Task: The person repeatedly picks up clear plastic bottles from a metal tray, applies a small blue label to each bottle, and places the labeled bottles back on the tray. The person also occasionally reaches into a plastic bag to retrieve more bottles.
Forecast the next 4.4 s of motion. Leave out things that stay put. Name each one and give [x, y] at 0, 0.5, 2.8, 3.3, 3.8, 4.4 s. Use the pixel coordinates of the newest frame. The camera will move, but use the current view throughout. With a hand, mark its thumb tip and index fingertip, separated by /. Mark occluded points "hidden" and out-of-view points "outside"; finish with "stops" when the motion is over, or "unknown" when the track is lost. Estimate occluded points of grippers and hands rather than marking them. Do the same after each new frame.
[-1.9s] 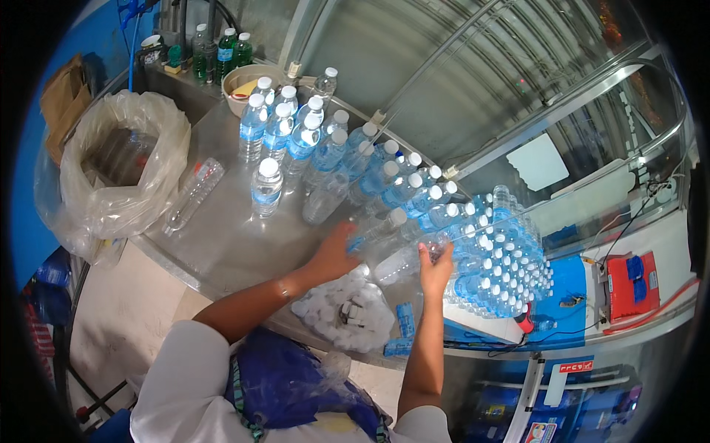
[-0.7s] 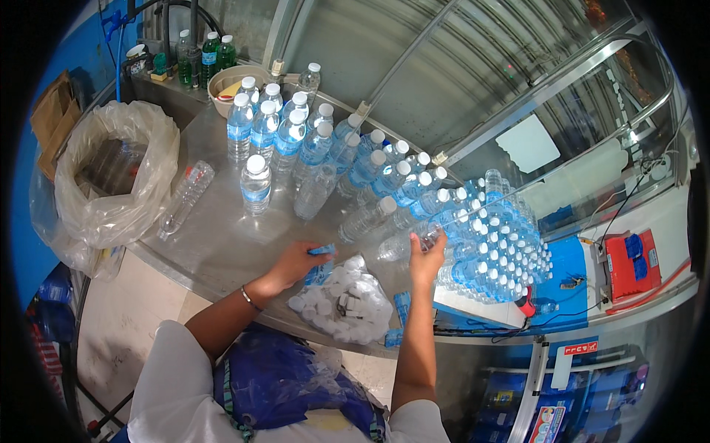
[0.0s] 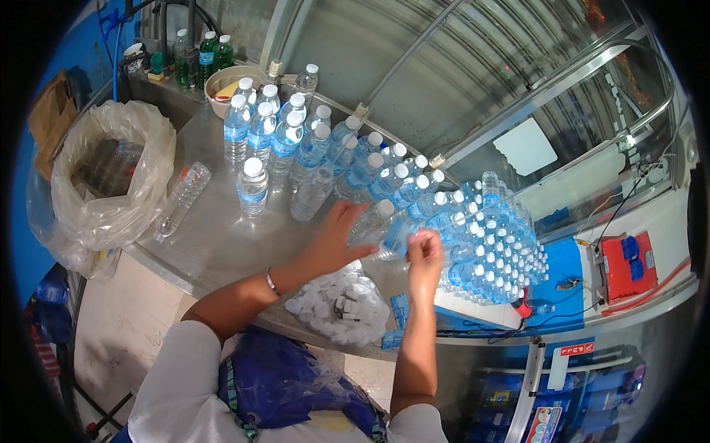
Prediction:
capped clear water bottle: [369, 223] [367, 217] [254, 197] [235, 166] [215, 140] [211, 138]
blue-labeled water bottle: [252, 188] [252, 188] [209, 135] [227, 110] [217, 107] [217, 107]
blue sleeve label: [398, 236] [365, 219] hidden hidden hidden hidden
left hand: [372, 252]/[367, 205] [365, 241]/[364, 194] [221, 159]/[206, 132] [223, 136]/[215, 111] [111, 156]/[111, 148] [131, 174]/[122, 172]
right hand: [409, 239]/[408, 235] [373, 211]/[378, 197] [250, 180]/[269, 168] [232, 157]/[245, 142] [210, 122]/[221, 103] [125, 184]/[129, 186]

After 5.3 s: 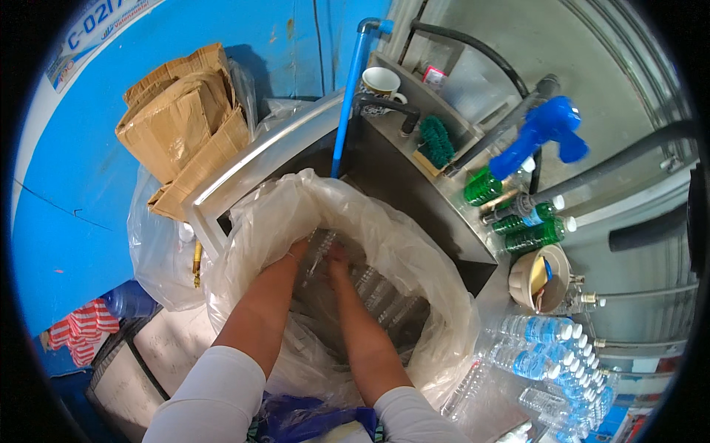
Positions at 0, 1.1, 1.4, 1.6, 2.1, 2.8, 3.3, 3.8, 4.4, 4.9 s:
clear plastic bottle: hidden hidden hidden hidden [544, 401] [544, 401] [516, 403] [495, 400] stops
empty clear plastic bottle: hidden hidden [368, 297] [418, 351] [503, 422] [538, 427] [544, 394] [545, 407] [552, 405] [542, 418]
bunch of empty clear bottles: [318, 255] [327, 254] [329, 283] [346, 329] [489, 410] [487, 408] [476, 418] stops
left hand: [322, 249]/[308, 234] [326, 233]/[316, 236] [335, 278]/[334, 272] [352, 370]/[320, 300] [485, 434]/[493, 390] [510, 416]/[538, 398] [507, 417]/[515, 400] [491, 437]/[490, 431] [505, 435]/[507, 431] [515, 386]/[517, 385]
right hand: [323, 249]/[332, 246] [356, 251]/[326, 249] [382, 290]/[340, 289] [423, 367]/[380, 342] [501, 434]/[487, 420] [551, 432]/[545, 417] [539, 396]/[537, 390] [541, 401]/[564, 381] [548, 399]/[569, 383] [553, 401]/[574, 376]

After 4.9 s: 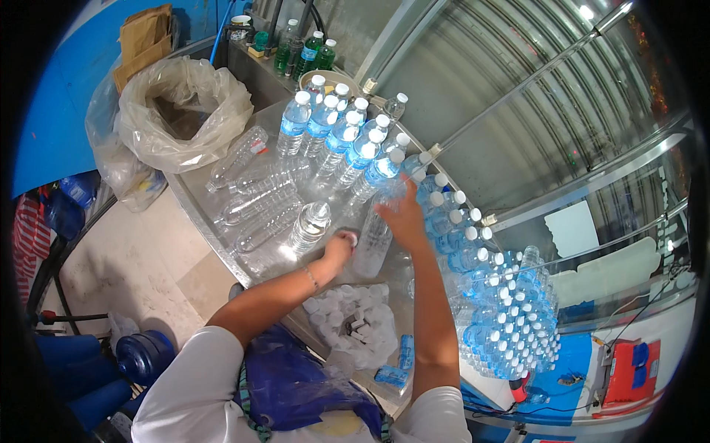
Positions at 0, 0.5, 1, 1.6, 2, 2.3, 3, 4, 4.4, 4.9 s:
clear plastic bottle: [311, 226] [311, 226] [320, 212] [313, 222] [348, 241] [323, 287] [406, 248] [428, 242] [422, 241] [416, 229]
empty clear plastic bottle: [374, 238] [398, 256] [369, 219] [368, 213] stops
blue sleeve label: hidden hidden hidden hidden hidden hidden [408, 349] [448, 261] [414, 243] hidden
left hand: [352, 236]/[356, 236] [357, 213]/[364, 209] [330, 217]/[341, 197] [322, 239]/[317, 196] [341, 296]/[349, 257] [333, 307]/[360, 289] [397, 275]/[395, 233] [428, 259]/[431, 210] [409, 259]/[417, 217] [394, 250]/[392, 220]
right hand: [376, 205]/[403, 179] [403, 242]/[380, 242] [371, 218]/[391, 201] [311, 227]/[317, 202] [389, 220]/[378, 206] [402, 247]/[391, 239] [427, 323]/[432, 317] [445, 266]/[453, 263] [453, 288]/[482, 289] [423, 282]/[454, 281]

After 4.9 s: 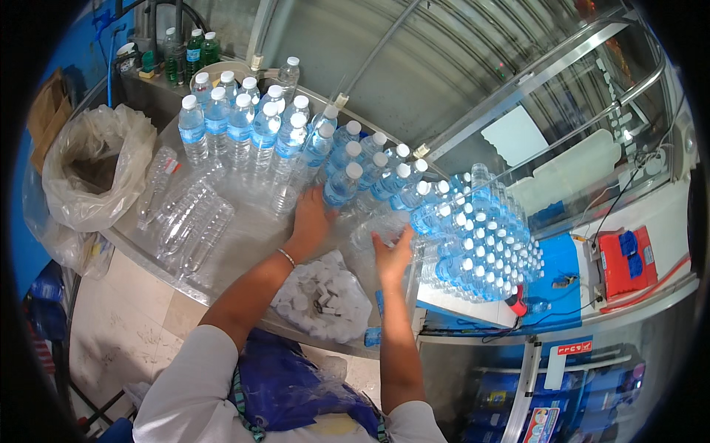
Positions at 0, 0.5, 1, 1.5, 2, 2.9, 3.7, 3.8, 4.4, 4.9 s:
clear plastic bottle: [380, 229] [361, 222] [327, 221] stops
clear plastic bottle: hidden [418, 252] [399, 229] [389, 229] [387, 233] [398, 258] hidden hidden hidden hidden
blue sleeve label: hidden [386, 307] [386, 307] [386, 307] [386, 307] [386, 307] [386, 307] [384, 305] [371, 295] [335, 262]
left hand: [333, 213]/[321, 185] [353, 246]/[347, 211] [308, 230]/[297, 196] [278, 206]/[263, 182] [328, 296]/[326, 286] [374, 237]/[377, 234] [345, 218]/[353, 197] [344, 219]/[353, 199] [359, 297]/[365, 277] [335, 270]/[322, 254]
right hand: [373, 234]/[405, 223] [430, 242]/[458, 240] [395, 233]/[421, 216] [398, 226]/[423, 214] [400, 222]/[424, 207] [410, 258]/[430, 237] [393, 289]/[401, 278] [387, 302]/[390, 296] [380, 289]/[382, 283] [348, 260]/[354, 259]

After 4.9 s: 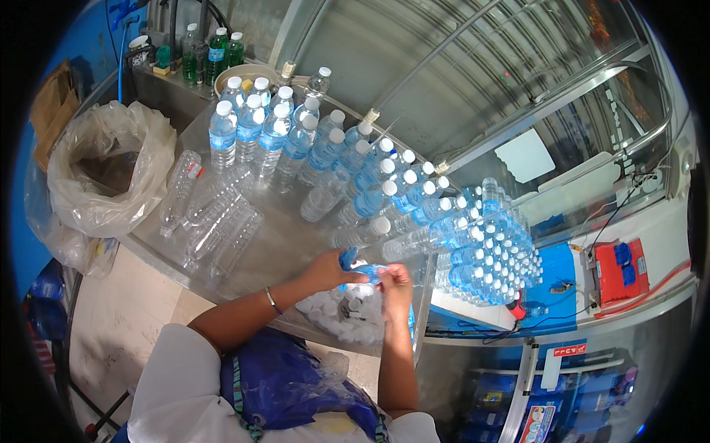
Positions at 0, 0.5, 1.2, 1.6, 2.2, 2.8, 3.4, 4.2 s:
clear plastic bottle: [359, 234] [361, 231] [362, 234] [379, 260] [355, 313] [358, 271] [378, 230] [466, 317]
blue-labeled water bottle: hidden hidden hidden hidden hidden hidden [399, 242] [474, 338]
blue sleeve label: [372, 272] [403, 223] [357, 231] [375, 261] [370, 305] [368, 263] hidden hidden
folded blue labels: [348, 259] [339, 219] hidden hidden hidden [337, 243] [316, 256] [384, 305]
left hand: [365, 279]/[350, 263] [359, 248]/[343, 218] [359, 254]/[356, 219] [368, 305]/[373, 276] [338, 319]/[369, 325] [350, 256]/[349, 237] [324, 266]/[325, 251] [383, 314]/[391, 302]
right hand: [376, 268]/[381, 268] [408, 240]/[411, 236] [373, 230]/[379, 215] [421, 238]/[411, 228] [439, 281]/[416, 272] [384, 241]/[396, 244] [394, 211]/[407, 203] [490, 313]/[499, 313]

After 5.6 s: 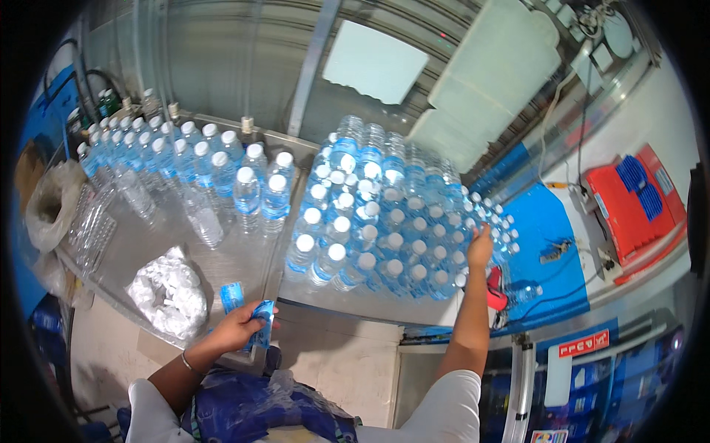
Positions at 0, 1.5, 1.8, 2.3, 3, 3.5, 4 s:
empty clear plastic bottle: [79, 213] [79, 213] [79, 213] [79, 213] [79, 213] [81, 201] [113, 228]
empty clear plastic bottle: hidden [107, 251] [143, 241] [198, 203] stops
empty clear plastic bottle: hidden hidden [108, 216] [108, 216] [116, 204] [184, 267] [285, 247]
folded blue labels: [262, 321] [86, 229] [92, 241] [131, 198] [97, 211] [89, 209] [103, 242]
left hand: [263, 325]/[274, 312] [91, 246]/[84, 229] [95, 248]/[97, 227] [128, 172]/[137, 179] [99, 225]/[94, 206] [93, 226]/[89, 207] [104, 215]/[116, 220]
right hand: [475, 230]/[484, 224] [118, 256]/[103, 241] [144, 248]/[142, 224] [196, 208]/[219, 197] [187, 300]/[194, 292] [159, 271]/[170, 246] [267, 241]/[295, 241]

